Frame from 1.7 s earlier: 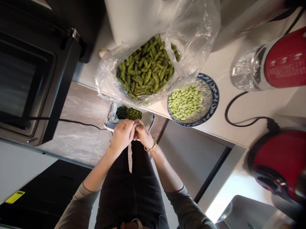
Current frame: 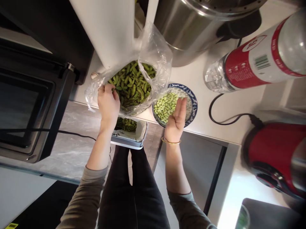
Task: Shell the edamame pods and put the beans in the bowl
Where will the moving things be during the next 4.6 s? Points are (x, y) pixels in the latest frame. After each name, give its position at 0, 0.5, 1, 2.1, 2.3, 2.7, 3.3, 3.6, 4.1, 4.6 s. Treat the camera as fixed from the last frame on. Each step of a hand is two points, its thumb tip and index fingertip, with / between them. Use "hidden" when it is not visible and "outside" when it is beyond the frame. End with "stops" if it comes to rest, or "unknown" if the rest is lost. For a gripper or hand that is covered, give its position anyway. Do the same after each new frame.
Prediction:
green edamame pod: (113, 89) (134, 133) (130, 138) (131, 138) (130, 136) (128, 137) (120, 133) (120, 132) (124, 131) (128, 129)
left hand: (117, 89)/(115, 87) (133, 137)/(132, 132) (129, 139)/(131, 144) (131, 141)/(131, 142) (128, 140)/(131, 141) (128, 140)/(128, 145) (117, 136)/(118, 141) (119, 135)/(120, 137) (122, 135)/(124, 131) (125, 134)/(123, 128)
right hand: (169, 116)/(184, 98) (138, 126)/(132, 128) (133, 132)/(127, 134) (134, 129)/(130, 134) (133, 128)/(130, 134) (129, 128)/(127, 136) (124, 130)/(121, 132) (124, 132)/(124, 130) (125, 131)/(124, 129) (130, 127)/(129, 127)

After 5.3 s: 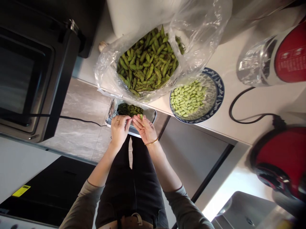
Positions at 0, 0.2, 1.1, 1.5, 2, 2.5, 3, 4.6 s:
green edamame pod: (140, 116) (140, 118) (136, 121) (137, 121) (127, 115) hidden hidden hidden
green edamame pod: hidden hidden hidden hidden hidden hidden (130, 74) (139, 122)
left hand: (131, 120)/(130, 120) (131, 118)/(129, 118) (134, 123)/(135, 126) (133, 122)/(134, 123) (126, 119)/(131, 117) (139, 83)/(143, 77) (137, 72)/(137, 71) (137, 127)/(140, 130)
right hand: (143, 115)/(138, 116) (143, 115)/(138, 118) (137, 120)/(135, 120) (137, 123)/(136, 120) (156, 119)/(150, 109) (193, 103)/(200, 86) (166, 113)/(161, 108) (142, 121)/(137, 119)

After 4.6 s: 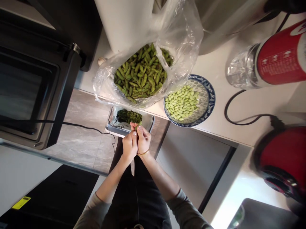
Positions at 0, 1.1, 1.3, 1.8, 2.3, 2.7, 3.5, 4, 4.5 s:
green edamame pod: (137, 128) (136, 136) (138, 127) (136, 125) (139, 124) (135, 125) (135, 124) (135, 125) (133, 123)
left hand: (135, 132)/(139, 135) (124, 124)/(129, 126) (131, 129)/(134, 133) (135, 135)/(137, 139) (131, 129)/(128, 129) (133, 129)/(135, 127) (133, 129)/(136, 124) (135, 129)/(137, 126) (131, 127)/(133, 125)
right hand: (140, 126)/(135, 125) (137, 137)/(131, 140) (145, 124)/(140, 125) (140, 119)/(133, 122) (141, 121)/(139, 122) (138, 124)/(137, 123) (137, 124)/(137, 123) (137, 125)/(136, 124) (134, 126)/(134, 123)

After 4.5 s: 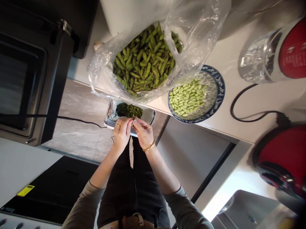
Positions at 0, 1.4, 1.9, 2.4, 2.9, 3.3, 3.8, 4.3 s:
green edamame pod: (133, 118) (137, 119) (126, 116) hidden hidden hidden hidden hidden
green edamame pod: hidden hidden hidden hidden hidden (133, 71) (151, 114) (141, 126)
left hand: (131, 122)/(134, 120) (133, 122)/(135, 120) (123, 118)/(125, 114) (134, 78)/(140, 76) (135, 71)/(134, 72) (140, 72)/(135, 70) (150, 120)/(152, 112) (139, 128)/(138, 128)
right hand: (134, 121)/(134, 118) (134, 121)/(135, 117) (146, 118)/(140, 113) (211, 104)/(207, 88) (181, 110)/(182, 97) (171, 113)/(167, 105) (157, 112)/(151, 106) (146, 121)/(140, 119)

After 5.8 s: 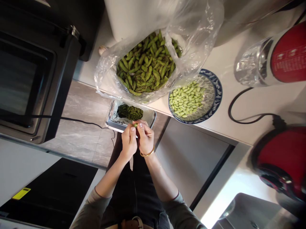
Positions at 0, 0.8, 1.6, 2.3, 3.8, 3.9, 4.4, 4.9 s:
left hand: (132, 127)/(137, 130) (130, 127)/(130, 128) (137, 127)/(134, 132) (129, 126)/(128, 132) (135, 127)/(135, 131) (136, 129)/(136, 133) (136, 134)/(136, 132) (134, 129)/(132, 132)
right hand: (139, 124)/(132, 123) (140, 123)/(135, 123) (138, 121)/(138, 125) (137, 120)/(132, 120) (139, 122)/(137, 125) (139, 123)/(138, 127) (135, 124)/(137, 128) (136, 122)/(135, 129)

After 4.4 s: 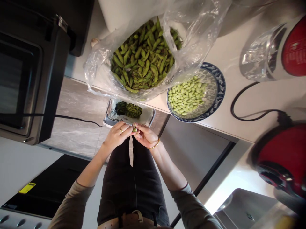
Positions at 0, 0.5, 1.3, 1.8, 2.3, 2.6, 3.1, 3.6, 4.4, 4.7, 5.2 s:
green edamame pod: (134, 129) (134, 126) (127, 117) hidden hidden hidden hidden hidden hidden hidden hidden
green edamame pod: hidden hidden hidden hidden hidden (135, 69) (135, 123) (135, 124) (134, 122) (133, 123) (133, 128)
few shelled edamame beans: hidden hidden (143, 121) (197, 97) hidden hidden hidden hidden hidden hidden hidden
left hand: (134, 132)/(133, 130) (132, 127)/(130, 130) (128, 121)/(127, 121) (130, 102)/(138, 96) (145, 71)/(143, 69) (135, 72)/(136, 70) (135, 128)/(136, 122) (134, 127)/(135, 128) (131, 123)/(130, 133) (131, 124)/(132, 131) (132, 128)/(131, 135)
right hand: (133, 123)/(135, 127) (133, 120)/(132, 127) (147, 112)/(138, 115) (197, 104)/(202, 85) (161, 112)/(163, 111) (159, 110)/(148, 109) (140, 119)/(138, 122) (138, 122)/(135, 121) (136, 121)/(134, 119) (136, 122)/(131, 122) (135, 127)/(136, 130)

